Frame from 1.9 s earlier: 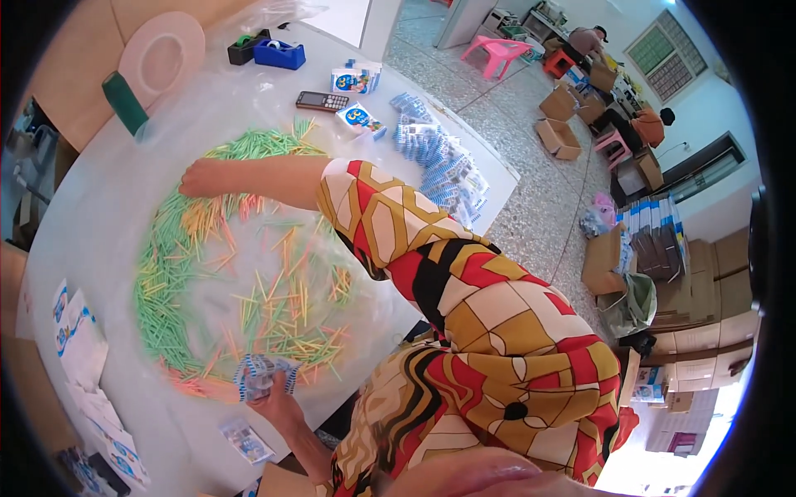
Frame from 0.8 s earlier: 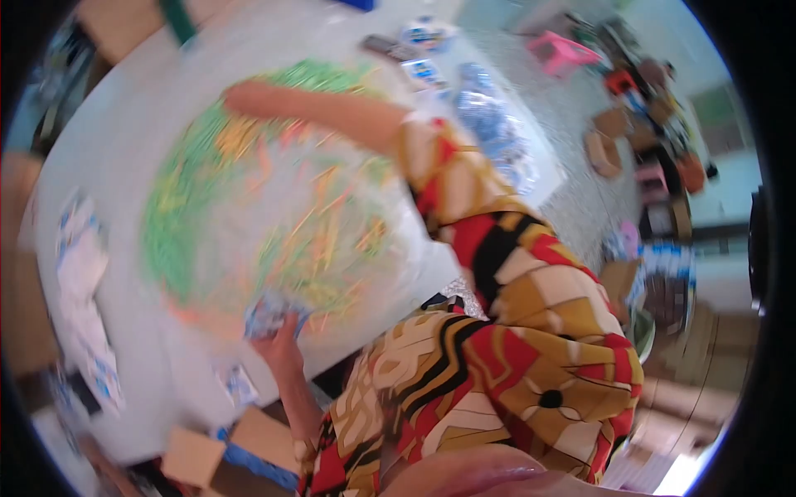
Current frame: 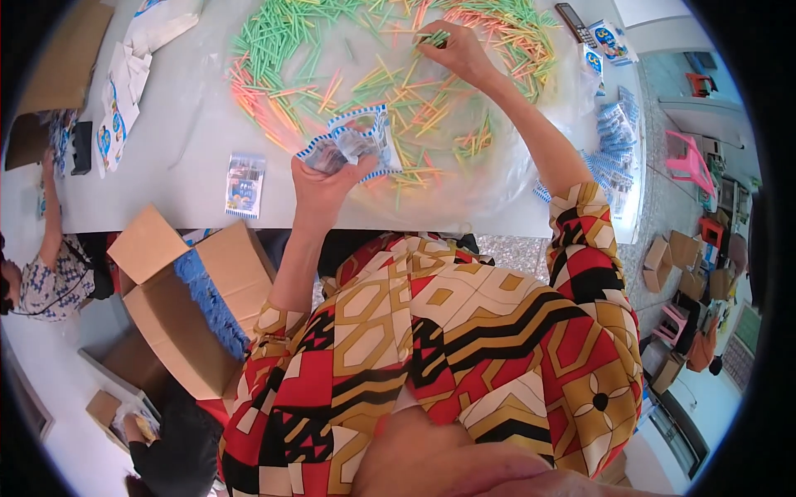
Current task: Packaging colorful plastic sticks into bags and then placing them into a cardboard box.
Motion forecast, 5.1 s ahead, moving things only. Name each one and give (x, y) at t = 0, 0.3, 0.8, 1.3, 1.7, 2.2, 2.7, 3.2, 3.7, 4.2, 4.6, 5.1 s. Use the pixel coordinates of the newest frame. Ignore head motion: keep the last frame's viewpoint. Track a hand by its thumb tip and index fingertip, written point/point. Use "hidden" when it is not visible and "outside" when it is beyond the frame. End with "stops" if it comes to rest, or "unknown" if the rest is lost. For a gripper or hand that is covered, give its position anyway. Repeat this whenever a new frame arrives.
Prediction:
clear bag with blue striped edges: (372, 139) (366, 127) (380, 130) (393, 139) (392, 139) (396, 121) (401, 113) (402, 108) (527, 104) (569, 150) (542, 153) (542, 153)
clear bag with blue striped edges: (326, 152) (326, 141) (345, 133) (351, 134) (360, 127) (363, 114) (360, 115) (347, 112) (388, 142) (396, 153) (403, 159) (404, 143)
bunch of green and yellow plastic sticks: (434, 39) (430, 28) (436, 74) (446, 70) (428, 84) (408, 82) (413, 94) (406, 102) (476, 111) (545, 147) hidden hidden
left hand: (366, 163)/(357, 130) (366, 142)/(362, 129) (376, 140)/(374, 132) (377, 145)/(377, 124) (389, 142)/(388, 133) (395, 127)/(393, 114) (394, 124)/(392, 108) (389, 120)/(385, 100) (382, 126)/(391, 122) (395, 135)/(404, 133) (413, 147)/(412, 139) (415, 152)/(397, 150)
right hand: (419, 45)/(416, 34) (423, 30)/(428, 33) (419, 84)/(416, 74) (416, 82)/(415, 77) (399, 100)/(387, 77) (402, 30)/(384, 55) (409, 39)/(382, 63) (423, 53)/(389, 38) (509, 105)/(500, 100) (562, 152)/(561, 147) (557, 143)/(564, 135) (426, 151)/(420, 126)

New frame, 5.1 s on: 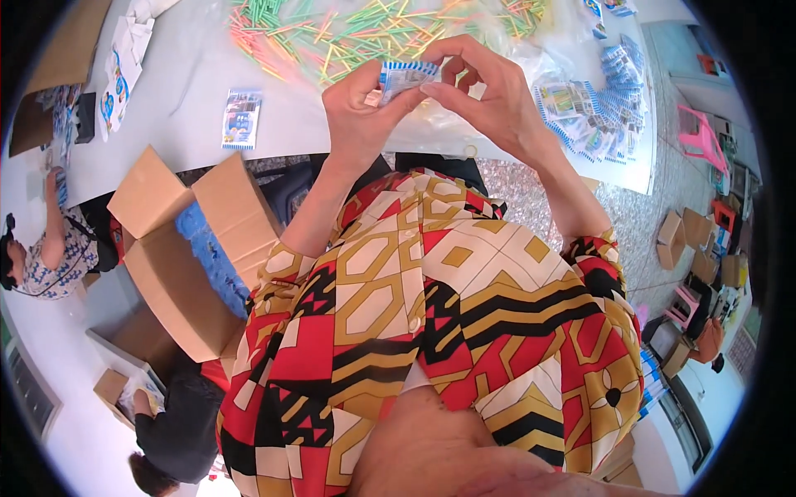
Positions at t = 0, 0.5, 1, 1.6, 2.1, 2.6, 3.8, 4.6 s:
clear bag with blue striped edges: (408, 80) (409, 90) (380, 75) (362, 52) (354, 47) (364, 47) (375, 52) (374, 54)
left hand: (421, 91)/(399, 88) (411, 103)/(403, 91) (388, 77)/(379, 82) (369, 55)/(364, 50) (357, 56)/(346, 60) (369, 56)/(365, 50) (383, 72)/(382, 56) (354, 49)/(375, 62)
right hand: (434, 89)/(428, 62) (438, 89)/(433, 76) (468, 4)/outside outside outside outside (435, 9)/outside (403, 6)/outside

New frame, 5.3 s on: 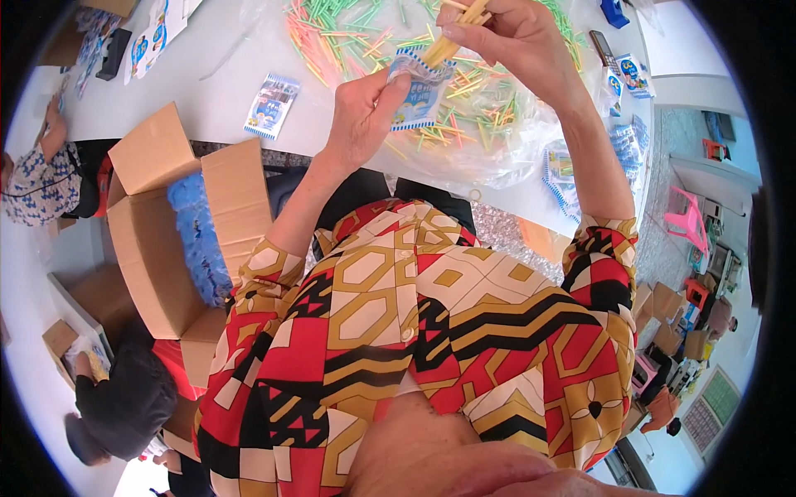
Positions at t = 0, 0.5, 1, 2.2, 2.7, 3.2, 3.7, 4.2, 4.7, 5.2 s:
clear bag with blue striped edges: (560, 165) (560, 165) (560, 165) (560, 165) (560, 165) (560, 165) (560, 165) (560, 165) (619, 154) (601, 171)
clear bag with blue striped edges: (417, 89) (418, 74) (418, 65) (189, 191) hidden hidden hidden hidden hidden hidden
bunch of yellow plastic sticks: (454, 34) (443, 26) (427, 54) (186, 193) hidden hidden hidden hidden hidden hidden
stack of filled blue-and-white bags: (626, 168) (626, 168) (626, 168) (626, 168) (626, 168) (626, 168) (626, 168) (626, 168) (603, 164) (590, 170)
left hand: (404, 80)/(407, 89) (397, 58)/(422, 68) (390, 46)/(422, 51) (171, 200)/(171, 183) (241, 275)/(240, 273) (225, 256)/(211, 250) (387, 157)/(391, 135) (544, 130)/(553, 104) (554, 142)/(543, 110) (543, 144)/(537, 126)
right hand: (452, 28)/(445, 24) (437, 22)/(432, 27) (461, 13)/(438, 6) (403, 60)/(391, 58) (406, 68)/(398, 65) (392, 80)/(386, 78) (562, 140)/(565, 127) (622, 184)/(632, 182) (601, 166)/(604, 169) (582, 166)/(590, 159)

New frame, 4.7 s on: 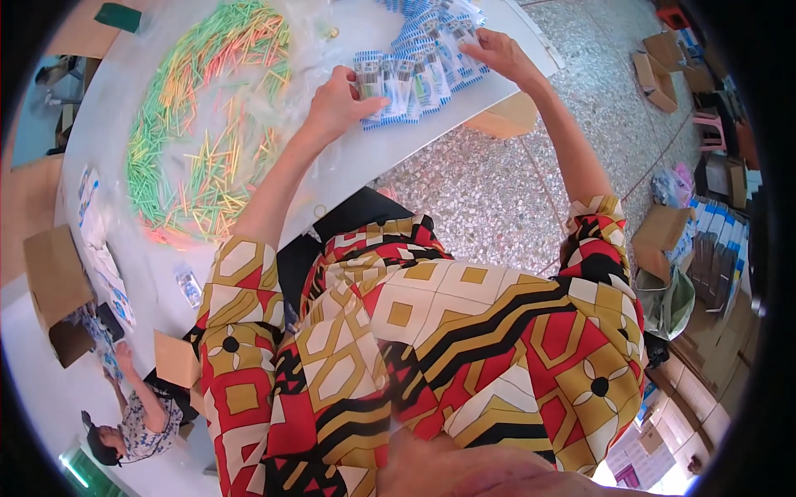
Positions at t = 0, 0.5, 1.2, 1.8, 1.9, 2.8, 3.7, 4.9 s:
clear bag with blue striped edges: (369, 77) (382, 113) (399, 145) (398, 145) (396, 143) hidden hidden hidden
stack of filled blue-and-white bags: (420, 72) (420, 92) (422, 116) (415, 123) (414, 122) (383, 88) (376, 106) (382, 100)
left hand: (382, 100)/(353, 83) (380, 112)/(367, 99) (412, 141)/(391, 116) (417, 140)/(382, 107) (417, 140)/(382, 105) (382, 116)/(367, 73) (392, 128)/(344, 51) (402, 141)/(361, 62)
right hand: (460, 50)/(472, 46) (445, 73)/(452, 53) (448, 91)/(439, 68) (428, 116)/(440, 60) (424, 115)/(435, 62) (407, 96)/(404, 68) (411, 116)/(402, 51) (423, 65)/(398, 62)

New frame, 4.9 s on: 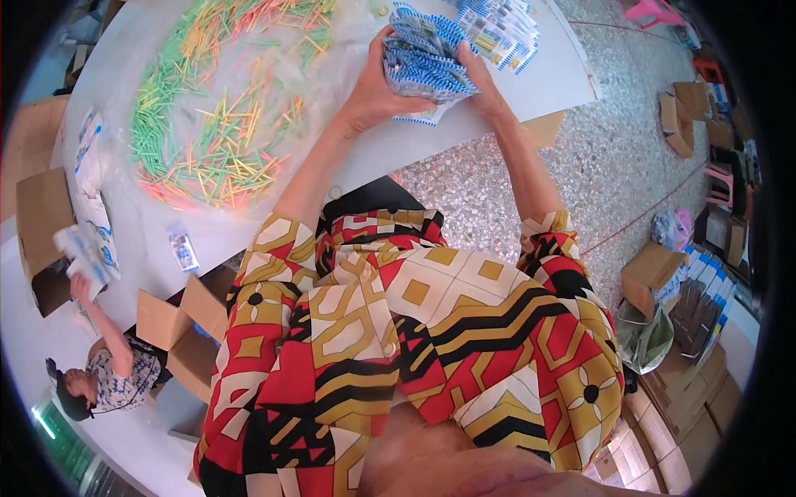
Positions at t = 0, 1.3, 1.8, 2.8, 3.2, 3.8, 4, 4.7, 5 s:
stack of filled blue-and-white bags: (427, 56) (443, 74) (446, 75) (419, 71) (413, 91) (437, 45) (314, 62) (214, 355) (211, 337)
left hand: (434, 110)/(399, 26) (438, 123)/(418, 39) (447, 128)/(415, 36) (426, 116)/(383, 38) (413, 142)/(385, 61) (428, 126)/(366, 40) (331, 169)/(224, 105) (234, 367)/(189, 370) (224, 340)/(190, 339)
right hand: (463, 39)/(434, 35) (461, 129)/(469, 52) (428, 123)/(455, 50) (419, 116)/(437, 51) (419, 131)/(422, 58) (436, 94)/(441, 57) (361, 102)/(350, 57) (225, 369)/(190, 357) (212, 322)/(174, 322)

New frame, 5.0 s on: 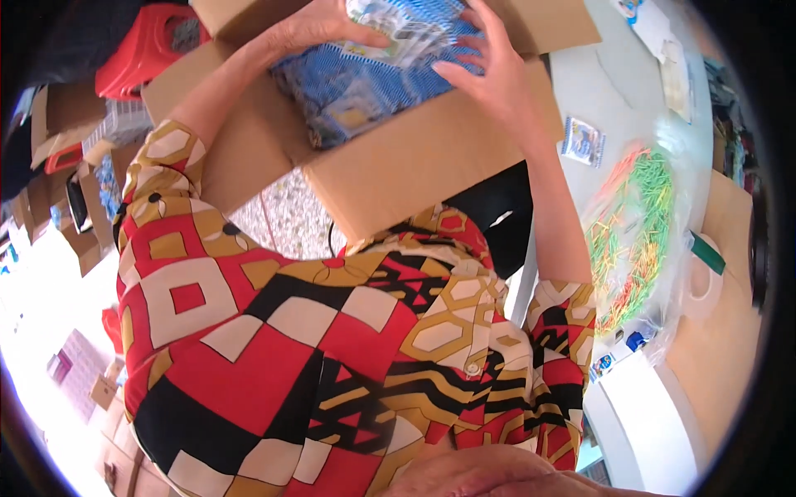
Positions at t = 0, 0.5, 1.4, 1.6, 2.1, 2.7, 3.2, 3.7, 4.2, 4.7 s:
stack of filled blue-and-white bags: (405, 30) (421, 1) (395, 14) (404, 10) (413, 13) (425, 16) (429, 21) (411, 21) (419, 19) (419, 19)
left hand: (389, 45)/outside (413, 21)/outside (386, 17)/(400, 6) (388, 13)/(410, 3) (413, 28)/(421, 6) (412, 37)/outside outside outside outside outside
right hand: (445, 60)/(472, 3) (574, 149)/(587, 126) (541, 69)/(542, 42) (494, 16)/outside (457, 24)/(456, 8) (544, 78)/(540, 58) (563, 121)/(559, 106) (577, 143)/(577, 128) (590, 183)/(590, 169) (601, 188)/(608, 176)

